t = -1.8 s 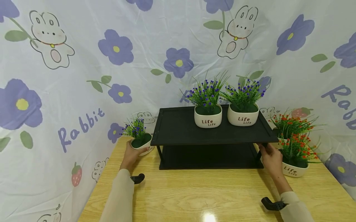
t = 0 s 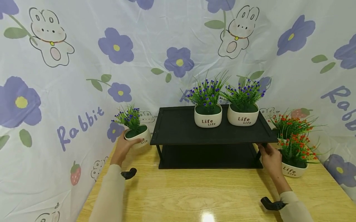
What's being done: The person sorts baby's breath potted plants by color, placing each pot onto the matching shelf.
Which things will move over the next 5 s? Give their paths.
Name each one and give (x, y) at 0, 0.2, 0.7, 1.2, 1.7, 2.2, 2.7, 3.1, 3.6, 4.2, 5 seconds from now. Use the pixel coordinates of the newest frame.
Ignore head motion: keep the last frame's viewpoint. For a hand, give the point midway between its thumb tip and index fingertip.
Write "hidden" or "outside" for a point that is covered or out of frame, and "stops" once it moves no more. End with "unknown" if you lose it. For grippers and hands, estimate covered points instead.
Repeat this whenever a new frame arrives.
purple flowers in white pot: (136, 131) (135, 129) (133, 123) (133, 117) (136, 112) (144, 106) (159, 104) (167, 103) (172, 105) (173, 110) (173, 110)
left hand: (132, 133) (131, 131) (129, 125) (127, 119) (127, 114) (141, 108) (154, 104) (160, 103) (165, 105) (166, 110) (162, 109)

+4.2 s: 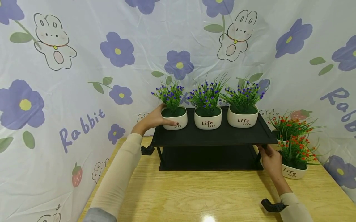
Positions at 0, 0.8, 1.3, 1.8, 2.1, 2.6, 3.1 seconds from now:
left hand: (167, 112) (163, 111) (151, 114) (140, 126) (143, 134) (158, 148) (158, 148)

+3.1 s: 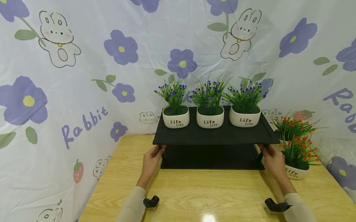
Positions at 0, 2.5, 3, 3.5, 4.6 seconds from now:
orange flowers in white pot: (296, 162) hidden hidden (292, 161) (288, 164)

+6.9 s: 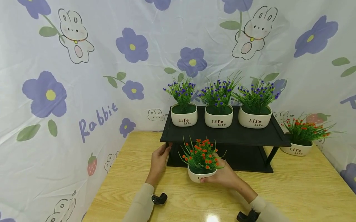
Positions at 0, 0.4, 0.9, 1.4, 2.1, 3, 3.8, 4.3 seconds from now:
orange flowers in white pot: (202, 165) (198, 165) (198, 160) (197, 153) (195, 148) stops
right hand: (196, 165) (193, 165) (193, 161) (192, 153) (190, 141) (186, 142) (187, 142) (205, 137)

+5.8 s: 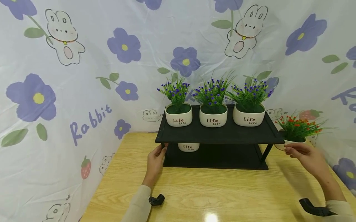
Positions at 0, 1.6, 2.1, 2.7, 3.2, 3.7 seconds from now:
right hand: (279, 146) (291, 135) (295, 140) stops

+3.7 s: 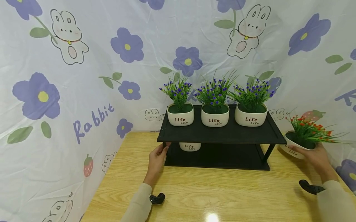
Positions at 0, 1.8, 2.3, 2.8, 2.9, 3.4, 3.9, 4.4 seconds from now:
orange flowers in white pot: (300, 141) (302, 154) (292, 158) (280, 160) (278, 160) (258, 165) (243, 170) (239, 168)
right hand: (297, 139) (299, 150) (288, 168) unknown

